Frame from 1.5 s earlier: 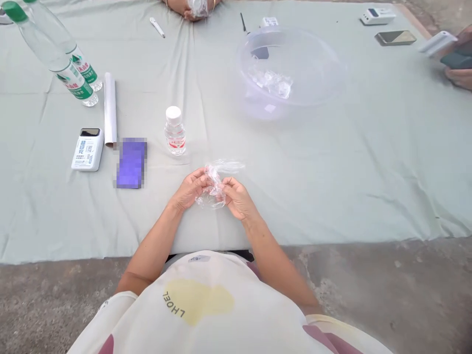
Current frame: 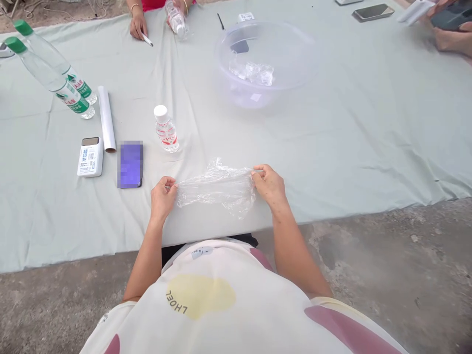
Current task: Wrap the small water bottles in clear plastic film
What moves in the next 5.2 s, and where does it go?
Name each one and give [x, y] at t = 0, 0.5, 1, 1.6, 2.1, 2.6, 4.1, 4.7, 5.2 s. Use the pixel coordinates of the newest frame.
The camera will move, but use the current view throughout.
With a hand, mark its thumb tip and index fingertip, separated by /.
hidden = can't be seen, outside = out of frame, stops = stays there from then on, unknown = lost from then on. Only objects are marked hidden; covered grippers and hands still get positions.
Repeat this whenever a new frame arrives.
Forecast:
small water bottle with red label and white cap: [167, 131] [167, 131] [167, 131] [167, 131] [167, 131] [167, 131] [167, 131] [179, 126] [203, 191]
sheet of clear plastic film: [216, 188] [224, 201] [216, 190] [222, 183] [208, 194] stops
left hand: [177, 186]/[176, 184] [219, 209]/[220, 212] [214, 207]/[219, 194] [207, 207]/[187, 179] [207, 210]/[186, 181] [209, 213]/[191, 177] [209, 222]/[194, 183] [209, 222]/[194, 182] [207, 221]/[190, 180]
right hand: [254, 172]/[253, 170] [226, 182]/[221, 174] [192, 158]/[190, 145] [213, 187]/[202, 180] [226, 140]/[235, 120] [165, 149]/[168, 125] [185, 139]/[181, 132] [170, 135]/[169, 129] [198, 185]/[196, 188]

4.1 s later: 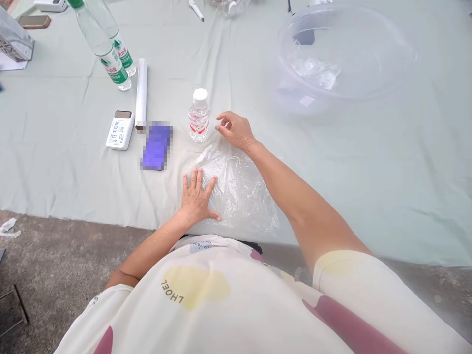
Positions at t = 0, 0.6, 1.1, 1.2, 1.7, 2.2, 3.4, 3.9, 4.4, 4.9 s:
small water bottle with red label and white cap: [199, 116] [219, 115] [223, 189] [220, 187] [213, 185] [212, 187] [211, 183] [216, 184] [232, 181] [249, 178]
sheet of clear plastic film: [235, 187] [235, 187] [235, 187] [235, 187] [235, 187] [224, 194] [233, 198] [246, 189] [268, 189] [277, 186]
right hand: [217, 129]/[214, 121] [209, 122]/[206, 115] [222, 181]/[217, 183] [215, 181]/[216, 184] [205, 182]/[220, 175] [205, 162]/[197, 155] [221, 157]/[210, 160] [218, 173]/[215, 158] [242, 171]/[228, 164] [266, 159]/[258, 154]

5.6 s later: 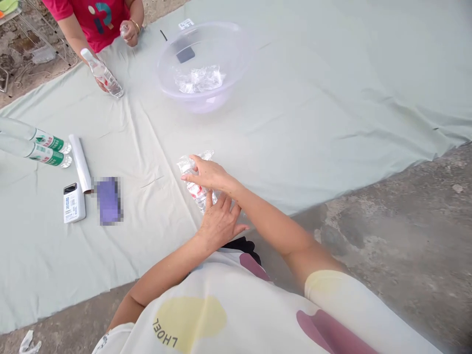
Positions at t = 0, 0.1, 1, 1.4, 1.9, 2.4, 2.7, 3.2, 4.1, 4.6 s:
small water bottle with red label and white cap: [197, 188] [194, 189] [223, 174] [238, 174] [193, 183] [162, 193] [168, 196] [164, 195] [136, 108] [136, 109]
sheet of clear plastic film: [200, 183] [197, 184] [223, 174] [237, 173] [196, 172] [167, 186] [166, 196] [160, 196] [134, 111] [134, 112]
left hand: [249, 224]/[240, 197] [245, 227]/[238, 200] [278, 223]/[282, 218] [220, 216]/[223, 216] [172, 193]/[193, 194] [150, 192]/[158, 196] [153, 191]/[166, 201] [152, 187]/[156, 186] [162, 183]/[170, 176] [164, 184]/[171, 177]
right hand: [181, 177]/[189, 159] [178, 179]/[184, 163] [213, 175]/[212, 164] [229, 170]/[237, 155] [188, 187]/[194, 160] [168, 201]/[162, 202] [160, 191]/[156, 196] [135, 207]/[143, 203] [117, 84]/[129, 91] [94, 104]/[79, 86]

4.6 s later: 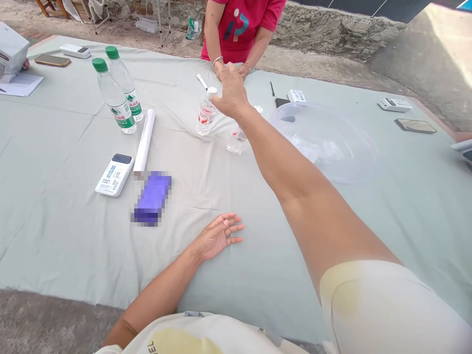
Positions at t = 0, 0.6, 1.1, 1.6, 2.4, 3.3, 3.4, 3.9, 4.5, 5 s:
small water bottle with red label and white cap: [206, 112] [207, 183] [207, 195] stops
sheet of clear plastic film: hidden hidden hidden hidden [257, 263] [244, 254] [245, 245] [266, 259] [252, 254] [246, 259]
left hand: [229, 221]/[236, 216] [232, 224]/[239, 220] [232, 223]/[240, 220] [232, 222]/[240, 220] [242, 236]/[245, 236] [193, 228]/[193, 228] [194, 228]/[195, 228] [230, 264]/[244, 261] [213, 266]/[215, 224] [220, 297]/[213, 241]
right hand: [211, 97]/[212, 74] [201, 179]/[204, 174] [285, 128]/[289, 138] [332, 136]/[340, 145] [253, 263]/[248, 250] [263, 251]/[258, 249] [264, 249]/[259, 248] [259, 246]/[253, 243] [271, 256]/[267, 256] [268, 232]/[270, 215]

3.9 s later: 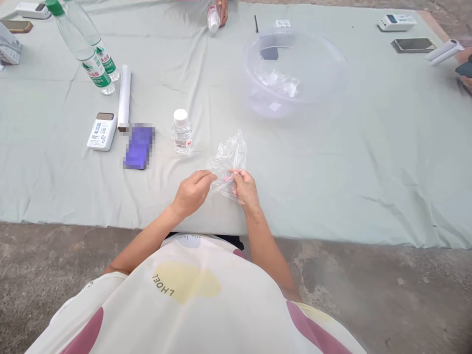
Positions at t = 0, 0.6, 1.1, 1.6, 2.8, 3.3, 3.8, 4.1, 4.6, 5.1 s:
small water bottle with red label and white cap: [182, 133] [182, 133] [182, 133] [200, 116] [199, 183] [199, 183] [203, 180] [208, 179] [220, 179] [228, 181]
sheet of clear plastic film: [229, 167] [223, 172] [218, 177] [215, 179] [215, 179] [215, 179] [221, 183] [223, 182] [230, 179] [233, 174]
left hand: [204, 181]/[215, 177] [198, 196]/[198, 164] [205, 216]/[197, 177] [206, 222]/[201, 180] [184, 209]/[184, 212] [196, 208]/[193, 209] [205, 209]/[206, 210] [214, 216]/[219, 211] [239, 225]/[244, 208] [254, 224]/[262, 203]
right hand: [233, 172]/[230, 172] [243, 178]/[241, 180] [235, 153]/[239, 141] [187, 128]/[193, 121] [193, 180]/[206, 167] [198, 178]/[207, 170] [195, 156]/[190, 161] [215, 156]/[206, 159] [224, 162]/[218, 160] [221, 167]/[224, 157]

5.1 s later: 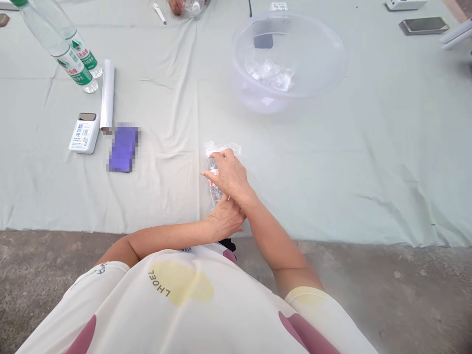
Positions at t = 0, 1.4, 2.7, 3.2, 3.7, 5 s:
small water bottle with red label and white cap: [216, 182] [225, 174] [202, 68] stops
sheet of clear plastic film: [221, 175] [231, 165] [201, 72] [199, 65] stops
left hand: [242, 226]/[250, 204] [218, 206]/[211, 174] [209, 167]/[219, 171] [210, 166]/[220, 171] [211, 166]/[220, 169] [203, 165]/[195, 171]
right hand: [207, 169]/[210, 158] [235, 177]/[253, 152] [196, 37]/[200, 27] [234, 11]/[235, 17] [289, 52]/[291, 64] [202, 180]/[207, 179]

